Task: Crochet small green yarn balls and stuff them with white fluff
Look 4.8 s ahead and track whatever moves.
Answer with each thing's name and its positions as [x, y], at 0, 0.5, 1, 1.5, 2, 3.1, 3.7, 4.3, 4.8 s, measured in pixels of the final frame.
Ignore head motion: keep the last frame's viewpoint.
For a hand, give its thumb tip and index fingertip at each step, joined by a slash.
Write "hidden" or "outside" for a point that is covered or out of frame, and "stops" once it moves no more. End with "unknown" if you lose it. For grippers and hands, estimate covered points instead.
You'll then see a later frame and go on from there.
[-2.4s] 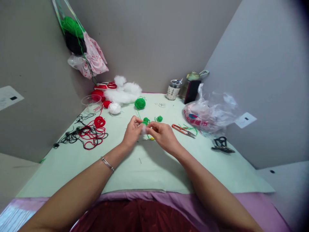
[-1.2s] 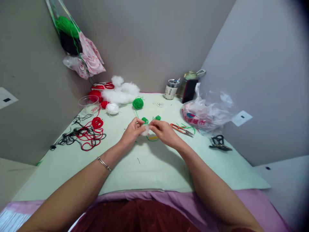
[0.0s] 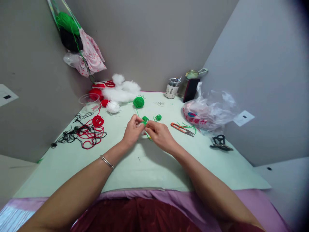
right hand: [148, 128]/[148, 133] [151, 121]/[155, 125] [147, 126]/[150, 130] [148, 125]/[152, 131] [147, 124]/[150, 130] [149, 121]/[151, 123] [149, 124]/[153, 129] stops

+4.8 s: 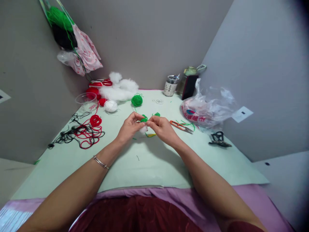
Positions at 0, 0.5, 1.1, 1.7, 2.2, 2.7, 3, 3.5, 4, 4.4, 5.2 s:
left hand: [148, 122]/[142, 120] [144, 120]/[144, 119] [147, 123]/[142, 120] [148, 122]/[145, 119] [144, 122]/[141, 121] [149, 124]/[143, 121] [144, 122]/[141, 121] [149, 122]/[143, 121] [148, 122]/[142, 120] [146, 121]/[142, 118] [147, 120]/[147, 115]

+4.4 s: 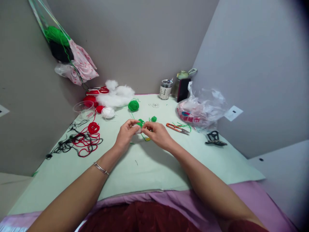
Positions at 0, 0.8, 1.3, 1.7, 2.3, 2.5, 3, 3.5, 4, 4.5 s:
small green crochet piece: [140, 124] [141, 123] [126, 116] [123, 114] [136, 122] [136, 122] [136, 123] [135, 124] [129, 119] [133, 119]
small tuft of white fluff: [139, 130] [140, 129] [126, 123] [121, 119] [133, 126] stops
yellow crochet hook: [148, 140] [148, 140] [148, 140] [146, 138] [148, 135] [149, 135] [150, 133] [137, 130] [145, 152] hidden
left hand: [142, 126]/[138, 123] [143, 125]/[143, 119] [127, 117]/[125, 114] [126, 115]/[124, 112] [138, 123]/[136, 119] [138, 124]/[136, 120] [139, 125]/[136, 121] [138, 124]/[136, 123] [131, 120]/[129, 118] [134, 120]/[132, 118]
right hand: [142, 130]/[143, 134] [142, 125]/[145, 132] [146, 125]/[144, 126] [151, 140]/[146, 141] [141, 129]/[136, 133] [141, 130]/[136, 133] [142, 127]/[139, 132] [137, 134]/[138, 137] [134, 147]/[127, 155] [143, 133]/[141, 129]

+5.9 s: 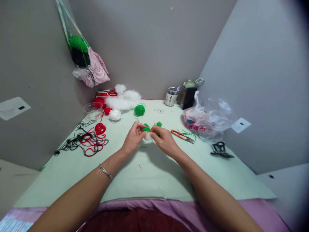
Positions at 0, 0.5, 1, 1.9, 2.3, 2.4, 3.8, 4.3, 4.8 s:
right hand: [150, 133]/[152, 137] [149, 133]/[152, 137] [147, 136]/[148, 141] [147, 137]/[147, 140] [148, 135]/[151, 139] [148, 133]/[151, 138] [146, 134]/[147, 137] [151, 131]/[152, 136] [147, 135]/[146, 140]

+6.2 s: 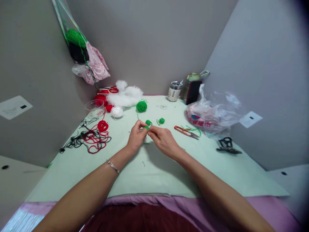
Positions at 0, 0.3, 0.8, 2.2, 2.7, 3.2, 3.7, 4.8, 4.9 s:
right hand: [150, 132]/[150, 138] [151, 130]/[153, 132] [152, 127]/[156, 132] [150, 132]/[155, 135] [151, 129]/[154, 135] [148, 125]/[154, 133] [151, 130]/[155, 136] stops

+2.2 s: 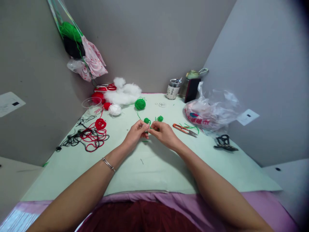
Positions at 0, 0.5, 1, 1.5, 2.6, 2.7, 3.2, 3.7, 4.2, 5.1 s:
small green crochet piece: [147, 127] [147, 127] [145, 123] [145, 124] [146, 125] [146, 126] [145, 125] [137, 117] [144, 120] [143, 123]
yellow crochet hook: hidden hidden hidden hidden [179, 145] [179, 145] [179, 145] [179, 145] [163, 133] [157, 137]
left hand: [151, 124]/[147, 128] [151, 126]/[148, 126] [151, 125]/[143, 123] [152, 126]/[143, 124] [149, 126]/[142, 125] [148, 125]/[142, 125] [150, 125]/[141, 124] [141, 118]/[136, 116] [147, 120]/[144, 119] [148, 125]/[142, 122]
right hand: [148, 130]/[153, 133] [149, 127]/[152, 133] [146, 122]/[152, 131] [149, 128]/[153, 133] [147, 131]/[152, 133] [148, 130]/[152, 132] [148, 130]/[150, 134] [157, 122]/[153, 123] [165, 136]/[162, 136] [150, 130]/[149, 133]

